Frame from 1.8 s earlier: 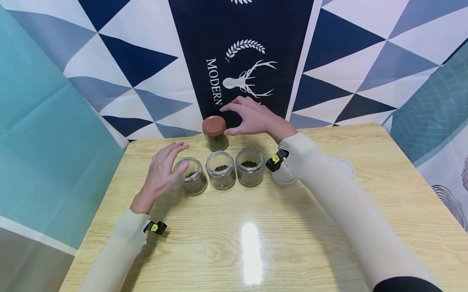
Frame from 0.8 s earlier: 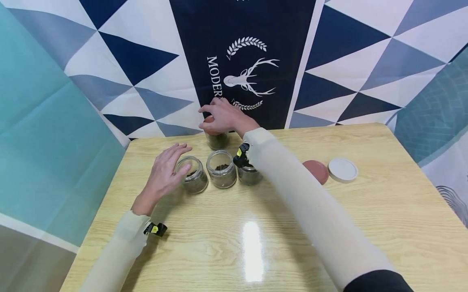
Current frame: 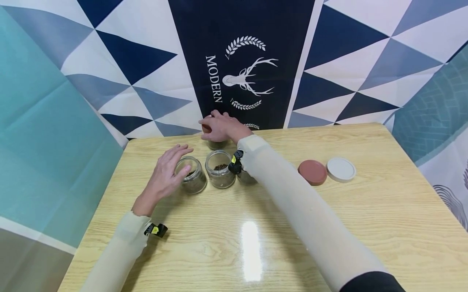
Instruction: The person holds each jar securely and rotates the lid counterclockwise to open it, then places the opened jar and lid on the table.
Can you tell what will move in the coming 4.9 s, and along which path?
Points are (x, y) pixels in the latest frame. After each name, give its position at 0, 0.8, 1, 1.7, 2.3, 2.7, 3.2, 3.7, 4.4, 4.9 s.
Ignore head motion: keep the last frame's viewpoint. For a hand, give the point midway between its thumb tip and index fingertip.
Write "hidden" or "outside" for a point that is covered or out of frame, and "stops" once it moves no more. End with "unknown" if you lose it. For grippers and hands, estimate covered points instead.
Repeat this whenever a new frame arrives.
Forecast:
glass jar with dark contents: (216, 144) (218, 143) (219, 144) (219, 143) (219, 132) (219, 126) (220, 129) (226, 134) (234, 135) (248, 139)
reddish-brown jar lid: (207, 127) (208, 130) (209, 130) (210, 127) (208, 115) (211, 108) (220, 113) (232, 124) (251, 134) (268, 140)
right hand: (208, 129) (215, 137) (215, 137) (219, 137) (213, 121) (214, 115) (221, 119) (231, 129) (248, 138) (263, 144)

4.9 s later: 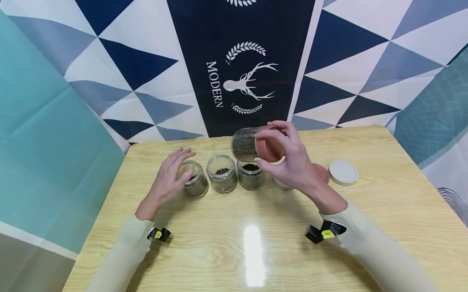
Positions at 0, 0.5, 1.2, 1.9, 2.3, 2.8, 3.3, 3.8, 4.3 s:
glass jar with dark contents: (249, 144) (269, 144) (274, 152) (266, 161) (264, 163) (256, 172) (252, 175) (249, 176) (247, 176)
reddish-brown jar lid: (269, 145) (293, 145) (299, 151) (289, 161) (289, 163) (279, 169) (274, 171) (271, 173) (268, 171)
left hand: (201, 161) (200, 161) (209, 159) (242, 163) (260, 167) (270, 173) (267, 173) (263, 175) (262, 175)
right hand: (264, 148) (286, 148) (294, 153) (285, 164) (284, 167) (275, 174) (271, 178) (269, 174) (268, 171)

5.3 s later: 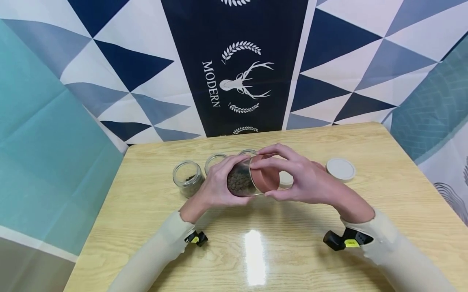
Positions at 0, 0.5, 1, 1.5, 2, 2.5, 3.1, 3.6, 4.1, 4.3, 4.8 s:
right hand: (268, 182) (268, 170) (264, 170) (265, 173) (266, 178) (264, 165) (263, 174) (263, 180) (265, 168) (264, 170) (264, 177)

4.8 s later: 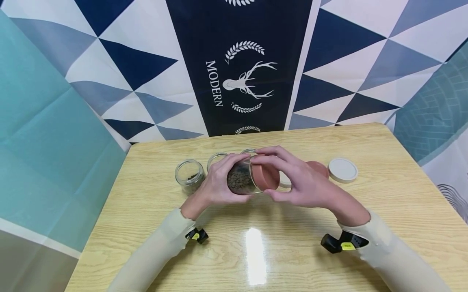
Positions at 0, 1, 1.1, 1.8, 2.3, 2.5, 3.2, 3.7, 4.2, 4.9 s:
reddish-brown jar lid: (265, 174) (268, 172) (267, 173) (268, 175) (275, 172) (285, 169) (320, 162) (344, 152) (361, 148) (368, 148)
right hand: (266, 177) (269, 167) (268, 169) (269, 183) (277, 178) (286, 174) (321, 165) (343, 153) (362, 147) (373, 148)

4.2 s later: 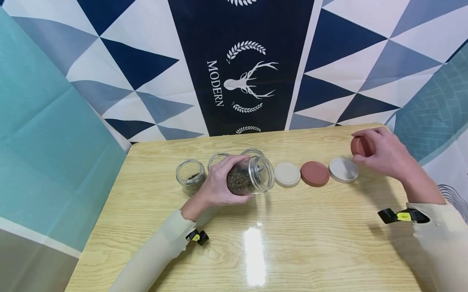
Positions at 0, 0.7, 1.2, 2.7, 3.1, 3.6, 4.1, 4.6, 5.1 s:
glass jar with dark contents: (249, 176) (249, 176) (249, 176) (248, 174) (246, 171) (242, 166) (235, 164) (230, 162) (207, 160)
reddish-brown jar lid: (361, 148) (369, 148) (366, 160) (367, 167) stops
left hand: (258, 177) (258, 177) (258, 177) (257, 175) (256, 172) (251, 169) (245, 167) (239, 165) (218, 160)
right hand: (363, 147) (373, 148) (372, 160) (367, 163) (367, 162) (367, 163) (370, 164) (367, 165) (364, 166)

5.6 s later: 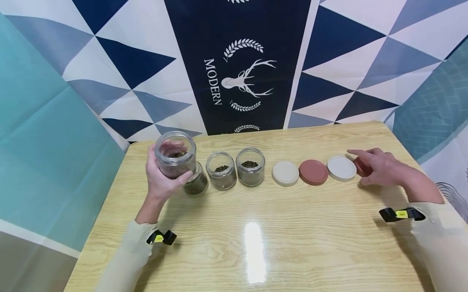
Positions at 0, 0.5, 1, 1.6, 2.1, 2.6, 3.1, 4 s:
glass jar with dark contents: (176, 156) (144, 158) (140, 160) (146, 164) (155, 171) (161, 177) stops
left hand: (189, 156) (157, 157) (150, 159) (155, 162) (166, 169) (171, 176) (172, 179) (165, 170)
right hand: (364, 167) (365, 166) (365, 165) (365, 166) (364, 164) (364, 164) (364, 164) (366, 155)

